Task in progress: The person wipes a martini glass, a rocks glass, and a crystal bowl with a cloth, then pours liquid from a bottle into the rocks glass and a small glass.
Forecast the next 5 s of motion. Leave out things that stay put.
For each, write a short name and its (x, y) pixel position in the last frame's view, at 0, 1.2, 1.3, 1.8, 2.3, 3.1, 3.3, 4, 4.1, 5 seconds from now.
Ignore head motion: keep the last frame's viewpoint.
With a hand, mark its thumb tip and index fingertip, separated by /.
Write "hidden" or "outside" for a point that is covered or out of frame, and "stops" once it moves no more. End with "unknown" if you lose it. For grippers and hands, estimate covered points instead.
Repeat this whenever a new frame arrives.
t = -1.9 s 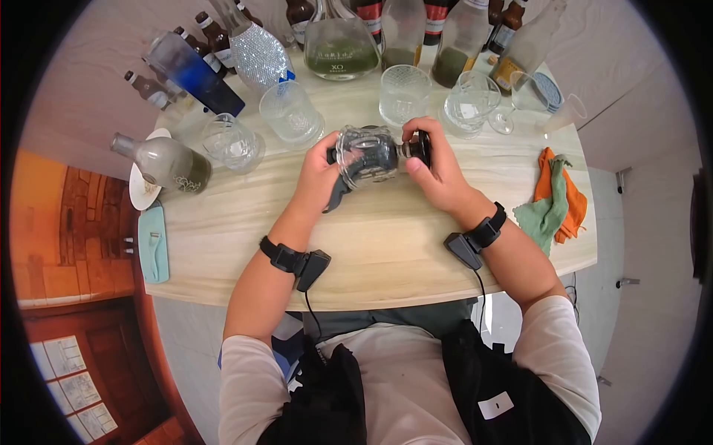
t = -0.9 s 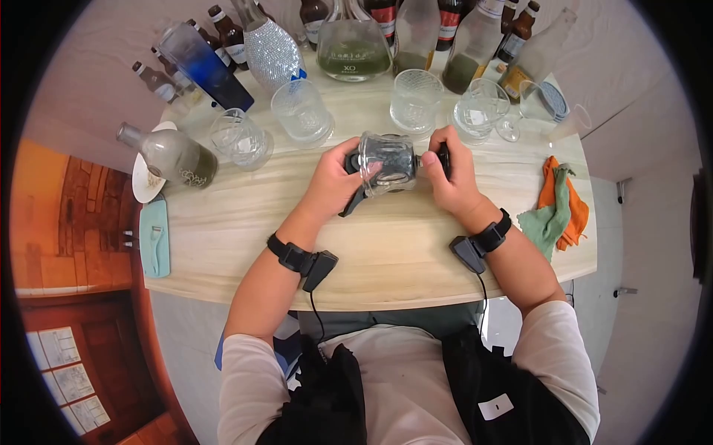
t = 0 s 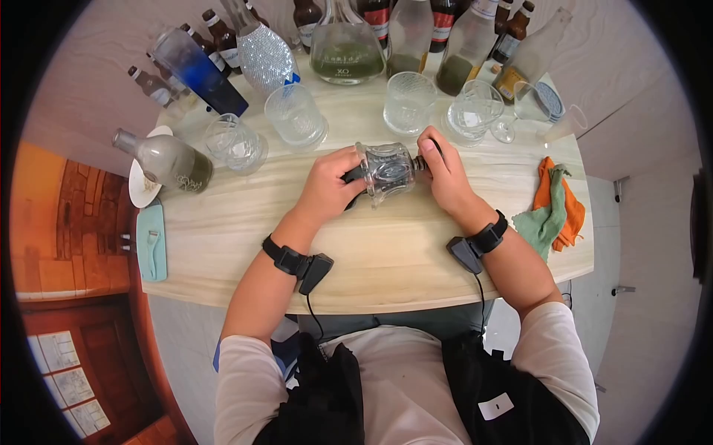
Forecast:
dark gray cloth: (363, 178) (357, 168) (357, 169) (362, 169) (365, 176) (359, 190) (357, 192) (363, 167) (359, 165) (357, 170)
left hand: (372, 180)/(374, 160) (366, 163)/(370, 148) (367, 163)/(370, 148) (367, 172)/(372, 154) (367, 180)/(368, 161) (365, 199)/(365, 173) (362, 198)/(362, 175) (368, 175)/(368, 154) (363, 173)/(366, 150) (364, 179)/(366, 158)
right hand: (421, 143)/(422, 152) (416, 151)/(420, 143) (417, 155)/(423, 149) (417, 144)/(417, 148) (420, 146)/(423, 151) (413, 168)/(416, 155) (412, 175)/(417, 156) (421, 135)/(422, 147) (416, 136)/(419, 144) (416, 148)/(421, 150)

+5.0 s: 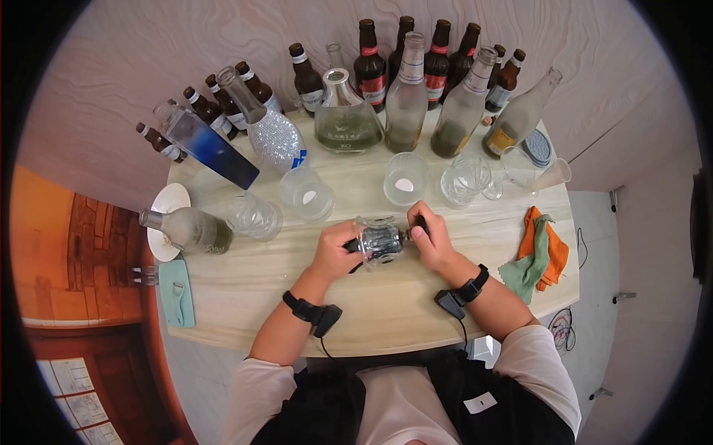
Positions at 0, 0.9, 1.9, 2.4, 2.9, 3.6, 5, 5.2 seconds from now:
left hand: (368, 251)/(369, 234) (373, 251)/(366, 237) (365, 240)/(366, 225) (362, 236)/(366, 221) (355, 233)/(360, 214) (355, 232)/(356, 218) (357, 229)/(357, 219) (363, 235)/(365, 223)
right hand: (411, 228)/(415, 225) (408, 223)/(412, 224) (404, 232)/(406, 218) (402, 231)/(409, 216) (398, 237)/(410, 218) (397, 252)/(409, 219) (399, 244)/(409, 215) (399, 240)/(409, 223)

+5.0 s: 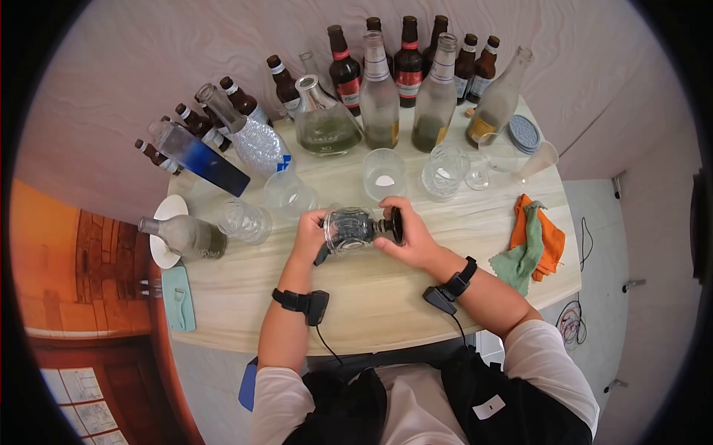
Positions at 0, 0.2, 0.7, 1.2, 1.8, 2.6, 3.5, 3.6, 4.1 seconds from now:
left hand: (341, 228)/(341, 218) (346, 232)/(348, 221) (341, 226)/(340, 216) (351, 235)/(350, 224) (348, 232)/(349, 221) (351, 236)/(350, 227) (350, 232)/(351, 227) (353, 237)/(352, 230) (347, 226)/(349, 219)
right hand: (377, 238)/(386, 209) (378, 234)/(388, 218) (376, 236)/(387, 213) (384, 222)/(393, 217) (377, 233)/(392, 222) (381, 235)/(395, 225) (383, 231)/(394, 222) (385, 222)/(396, 221) (382, 233)/(389, 214)

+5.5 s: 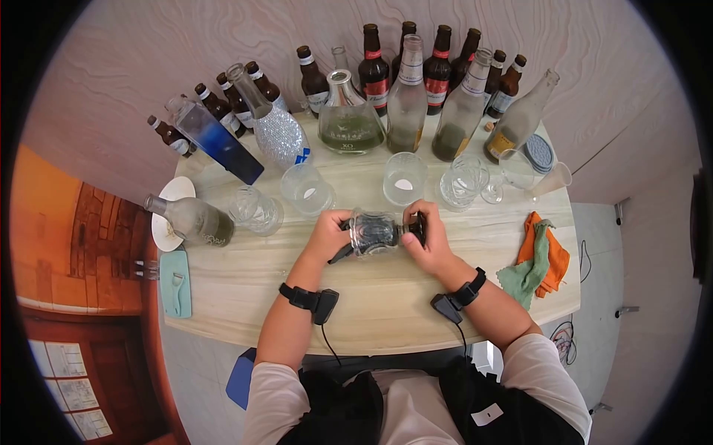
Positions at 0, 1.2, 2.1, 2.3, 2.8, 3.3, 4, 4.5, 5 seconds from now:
crystal bowl with black foot: (380, 233) (383, 233) (386, 230) (394, 232) (397, 238) (396, 232) (374, 238) (364, 227) (359, 213)
dark gray cloth: (358, 238) (362, 238) (364, 236) (351, 235) (355, 281) stops
left hand: (365, 230)/(362, 225) (368, 233)/(371, 225) (367, 233)/(371, 223) (356, 230)/(359, 225) (328, 213)/(351, 245) (350, 227)/(381, 207) (344, 215)/(377, 207) (339, 202)/(364, 197) (333, 195)/(358, 186)
right hand: (402, 230)/(413, 212) (405, 224)/(414, 226) (412, 214)/(412, 219) (419, 210)/(413, 219) (435, 214)/(422, 218) (435, 205)/(420, 214) (405, 213)/(398, 209) (419, 212)/(413, 215) (398, 226)/(391, 211)

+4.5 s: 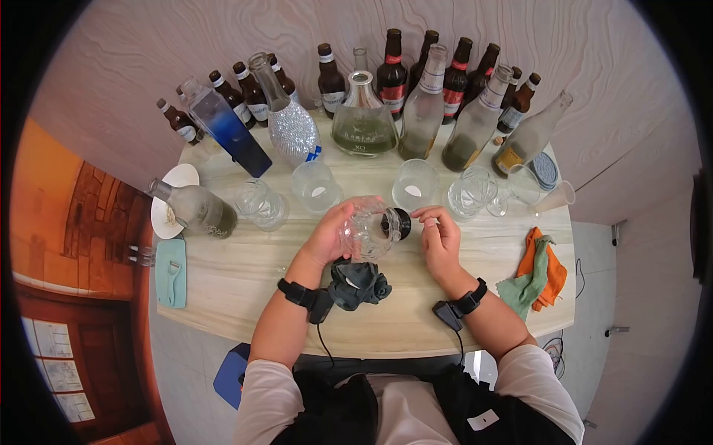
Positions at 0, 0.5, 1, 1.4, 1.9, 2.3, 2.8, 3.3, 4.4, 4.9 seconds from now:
crystal bowl with black foot: (371, 229) (368, 216) (368, 196) (372, 188) (373, 182) (374, 183) (369, 179) stops
frosted glass tumbler: (315, 187) (315, 187) (315, 187) (315, 187) (315, 187) (315, 187) (315, 187) (315, 187) (315, 184) (305, 215)
left hand: (350, 202)/(373, 200) (344, 195)/(368, 188) (347, 202)/(357, 177) (349, 200)/(354, 174) (355, 206)/(353, 171) (362, 215)/(358, 172) (357, 212)/(352, 170) (357, 217)/(351, 175) (337, 199)/(303, 179) (322, 228)/(296, 203)
right hand: (428, 219)/(422, 221) (405, 231)/(399, 215) (402, 235)/(394, 221) (404, 235)/(395, 217) (416, 225)/(410, 205) (414, 227)/(410, 214) (413, 227)/(413, 218) (411, 228)/(411, 224) (395, 262)/(395, 245) (395, 259)/(397, 244)

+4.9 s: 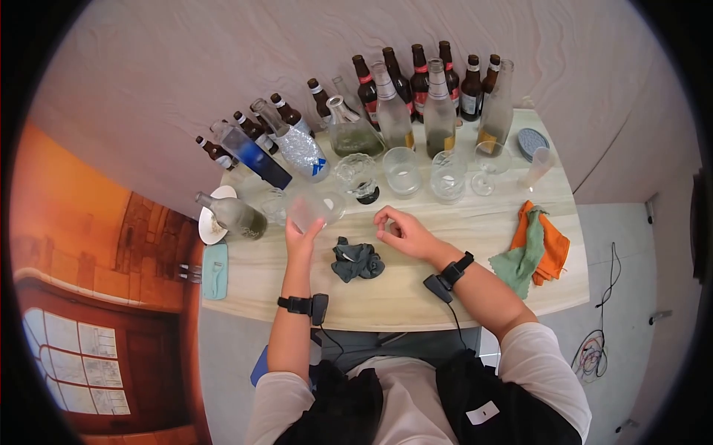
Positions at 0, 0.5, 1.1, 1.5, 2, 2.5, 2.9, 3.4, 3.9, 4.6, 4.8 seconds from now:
dark gray cloth: (356, 260) (356, 263) (379, 225) (364, 233) (371, 228) (377, 217) (376, 230) (369, 250) (381, 263) (383, 259) (382, 255)
frosted glass tumbler: (308, 209) (315, 240) (324, 242) (328, 246) (335, 247) (332, 247) (333, 248) (340, 248) (354, 250) stops
left hand: (320, 218)/(303, 202) (305, 249)/(311, 230) (306, 249)/(316, 232) (319, 251)/(321, 230) (315, 247)/(327, 234) (310, 247)/(327, 235) (314, 251)/(324, 235) (328, 247)/(333, 234) (354, 253)/(347, 235) (364, 259)/(348, 232) (357, 257)/(347, 230)
right hand: (379, 237)/(379, 225) (372, 271)/(362, 247) (397, 207)/(395, 214) (380, 232)/(372, 232) (381, 228)/(372, 218) (392, 221)/(389, 210) (396, 212)/(388, 205) (367, 274)/(357, 252) (369, 263)/(374, 273) (371, 263)/(378, 266) (370, 258)/(374, 265)

